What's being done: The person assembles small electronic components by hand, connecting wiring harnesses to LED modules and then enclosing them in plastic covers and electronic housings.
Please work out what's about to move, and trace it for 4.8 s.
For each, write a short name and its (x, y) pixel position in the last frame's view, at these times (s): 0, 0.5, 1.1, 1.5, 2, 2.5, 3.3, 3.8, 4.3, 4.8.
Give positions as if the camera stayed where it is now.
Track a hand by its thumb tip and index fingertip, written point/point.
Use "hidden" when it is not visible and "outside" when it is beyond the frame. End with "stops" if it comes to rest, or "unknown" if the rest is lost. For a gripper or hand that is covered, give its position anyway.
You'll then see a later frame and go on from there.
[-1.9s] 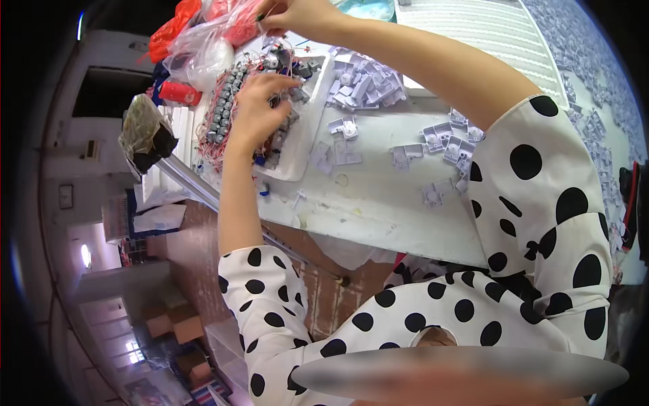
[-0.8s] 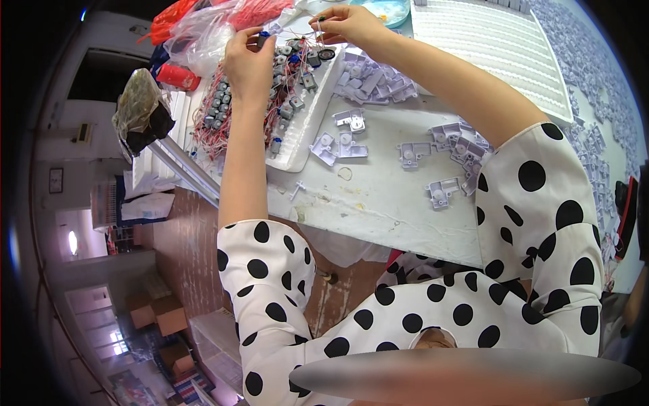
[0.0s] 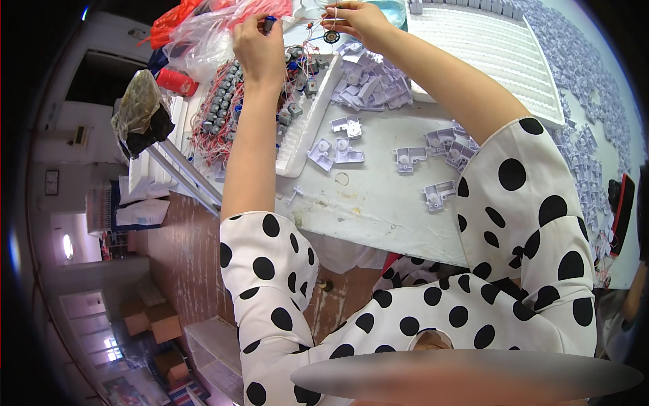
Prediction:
small motor with wire harness and round speaker: (324, 41) (333, 53) (333, 51) (331, 48) (329, 54) (320, 57) (324, 51) (320, 56) (322, 60) (319, 61)
left hand: (281, 21)/(268, 15) (296, 58)/(302, 50) (325, 70)/(321, 60) (327, 46)/(324, 37) (311, 47)/(312, 42) (296, 48)/(297, 42) (307, 35)/(303, 29) (298, 38)/(297, 35) (314, 49)/(312, 42) (314, 50)/(308, 41)
right hand: (327, 12)/(323, 10) (329, 27)/(325, 26) (340, 24)/(335, 27) (339, 24)/(334, 26) (332, 27)/(326, 29) (320, 30)/(310, 31) (320, 26)/(313, 27) (321, 24)/(312, 26) (337, 44)/(328, 34) (342, 37)/(338, 37)

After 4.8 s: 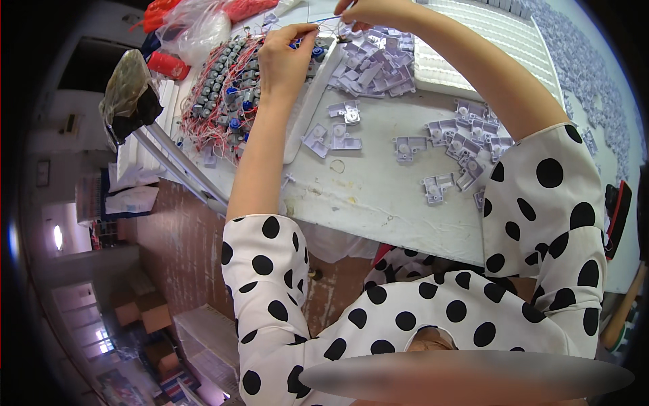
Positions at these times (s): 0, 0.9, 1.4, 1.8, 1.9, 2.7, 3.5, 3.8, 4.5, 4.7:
small motor with wire harness and round speaker: (318, 45) (298, 53) (290, 51) (285, 63) (286, 62) (292, 43) (279, 42) (283, 43) (294, 43) (296, 43)
thin blue applicator stick: (324, 19) (351, 12) (368, 9) stops
left hand: (315, 33)/(309, 23) (290, 44)/(293, 40) (239, 44)/(261, 45) (230, 68)/(253, 66) (230, 72)/(251, 68) (282, 36)/(277, 37) (255, 36)/(258, 40) (269, 35)/(268, 39) (291, 39)/(284, 43) (291, 36)/(284, 40)
right hand: (344, 22)/(340, 21) (303, 20)/(294, 21) (315, 34)/(308, 29) (302, 43)/(299, 38) (297, 41)/(297, 35) (296, 30)/(293, 27) (291, 40)/(291, 33) (297, 34)/(293, 31) (297, 38)/(291, 33) (300, 34)/(293, 28)

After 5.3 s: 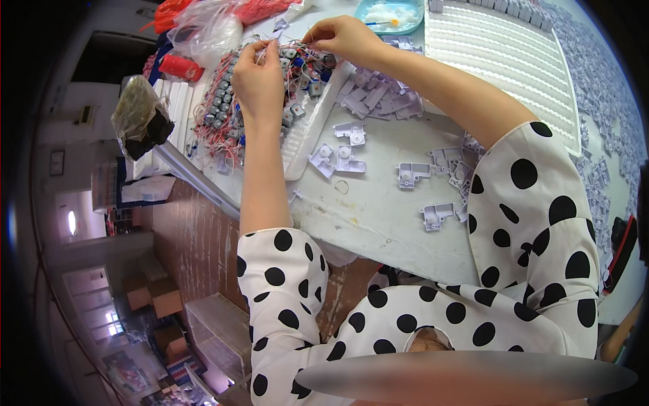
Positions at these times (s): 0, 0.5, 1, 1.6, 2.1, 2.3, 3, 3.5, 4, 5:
small motor with wire harness and round speaker: (294, 53) (284, 60) (296, 80) (291, 92) (426, 147) (550, 283) (587, 260) (546, 284) (488, 291) (476, 300)
thin blue applicator stick: (375, 22) (375, 22) (325, 32) (359, 32) stops
left hand: (275, 42)/(268, 46) (258, 48)/(252, 52) (273, 87)/(270, 84) (278, 103)/(274, 97) (354, 160)/(350, 154) (494, 238)/(497, 225) (519, 258)/(530, 248) (492, 267)/(508, 253) (478, 289)/(500, 287) (463, 298)/(481, 299)
right hand: (313, 47)/(305, 42) (308, 51)/(298, 42) (326, 35)/(325, 28) (314, 91)/(305, 80) (399, 151)/(406, 138) (547, 312)/(543, 276) (586, 304)/(605, 273) (560, 292)/(566, 249) (490, 299)/(495, 256) (484, 310)/(476, 287)

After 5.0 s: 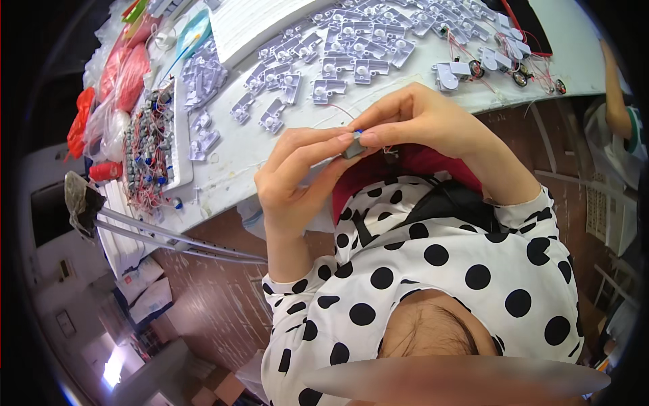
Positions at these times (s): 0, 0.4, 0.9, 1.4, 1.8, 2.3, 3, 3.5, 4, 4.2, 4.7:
small motor with wire harness and round speaker: (354, 146) (464, 10) outside (329, 111) (307, 137) (309, 138) (310, 135) (310, 133) (315, 130) (317, 129) (312, 131)
white plastic housing with gear: (328, 90) (328, 90) (326, 93) (316, 125) (300, 148) (299, 149) (301, 146) (302, 144) stops
left hand: (349, 161)/(347, 136) (312, 113)/(301, 89) (329, 108)/(319, 80) (321, 143)/(307, 106) (305, 164)/(290, 124) (308, 164)/(291, 128) (308, 162)/(292, 127) (309, 158)/(294, 124) (314, 156)/(306, 127) (312, 156)/(306, 126) (251, 146)/(236, 127)
right hand: (363, 143)/(346, 138) (499, 14)/outside outside (344, 115)/(328, 98) (320, 140)/(311, 127) (324, 143)/(318, 131) (343, 127)/(318, 125) (340, 130)/(321, 128) (345, 128)/(339, 124) (349, 126)/(347, 123) (335, 134)/(325, 128)

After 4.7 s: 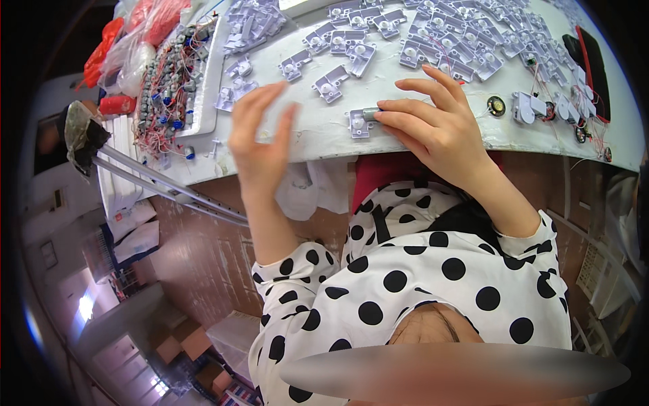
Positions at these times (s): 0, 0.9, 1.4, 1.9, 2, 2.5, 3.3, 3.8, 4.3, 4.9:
white plastic housing with gear: (360, 123) (358, 125) (359, 124) (359, 125) (358, 126) (358, 126) (357, 124) (357, 124) (353, 129) (369, 135)
white plastic housing cover: (242, 89) (246, 93) (259, 107) (261, 106) (260, 104) (353, 135) (373, 148) (337, 124) (332, 123) (351, 120)
left hand: (293, 111)/(281, 85) (257, 100)/(248, 86) (269, 116)/(246, 106) (283, 114)/(253, 94) (285, 112)/(253, 94) (383, 145)/(328, 132) (359, 169)/(363, 153) (329, 152)/(316, 117) (323, 149)/(317, 116) (326, 147)/(338, 121)
right hand: (394, 125)/(387, 117) (391, 128)/(384, 119) (392, 126)/(383, 115) (392, 128)/(384, 118) (393, 129)/(384, 119) (380, 153)/(368, 120) (385, 137)/(372, 127) (404, 128)/(395, 115) (411, 133)/(415, 131) (402, 135)/(394, 121)

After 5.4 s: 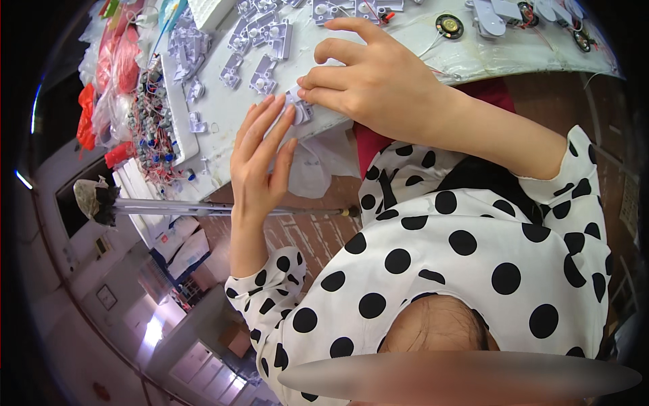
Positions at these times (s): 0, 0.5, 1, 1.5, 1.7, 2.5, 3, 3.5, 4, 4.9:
small motor with wire harness and round speaker: (390, 22) (406, 25) (411, 38) (437, 29) (429, 28) (458, 17) outside stops
white plastic housing with gear: (301, 112) (304, 117) (328, 132) (320, 129) (330, 127) (438, 44) (478, 13) (481, 19) (485, 15) (485, 15)
white plastic housing cover: (297, 103) (303, 110) (325, 122) (315, 117) (325, 116) (436, 37) (476, 6) stops
left hand: (292, 135)/(295, 110) (307, 135)/(303, 115) (328, 140)/(319, 129) (315, 135)/(302, 120) (321, 135)/(314, 118) (421, 75)/(440, 46) (466, 45)/(483, 15) (214, 124)/(198, 112) (184, 153)/(173, 148) (152, 123)/(147, 118)
right hand: (330, 94)/(325, 90) (345, 107)/(340, 102) (353, 126)/(337, 117) (346, 114)/(328, 102) (353, 114)/(336, 101) (463, 47)/(460, 35) (501, 19)/(497, 4) (510, 21)/(500, 4) (494, 55)/(489, 30) (377, 91)/(350, 56)

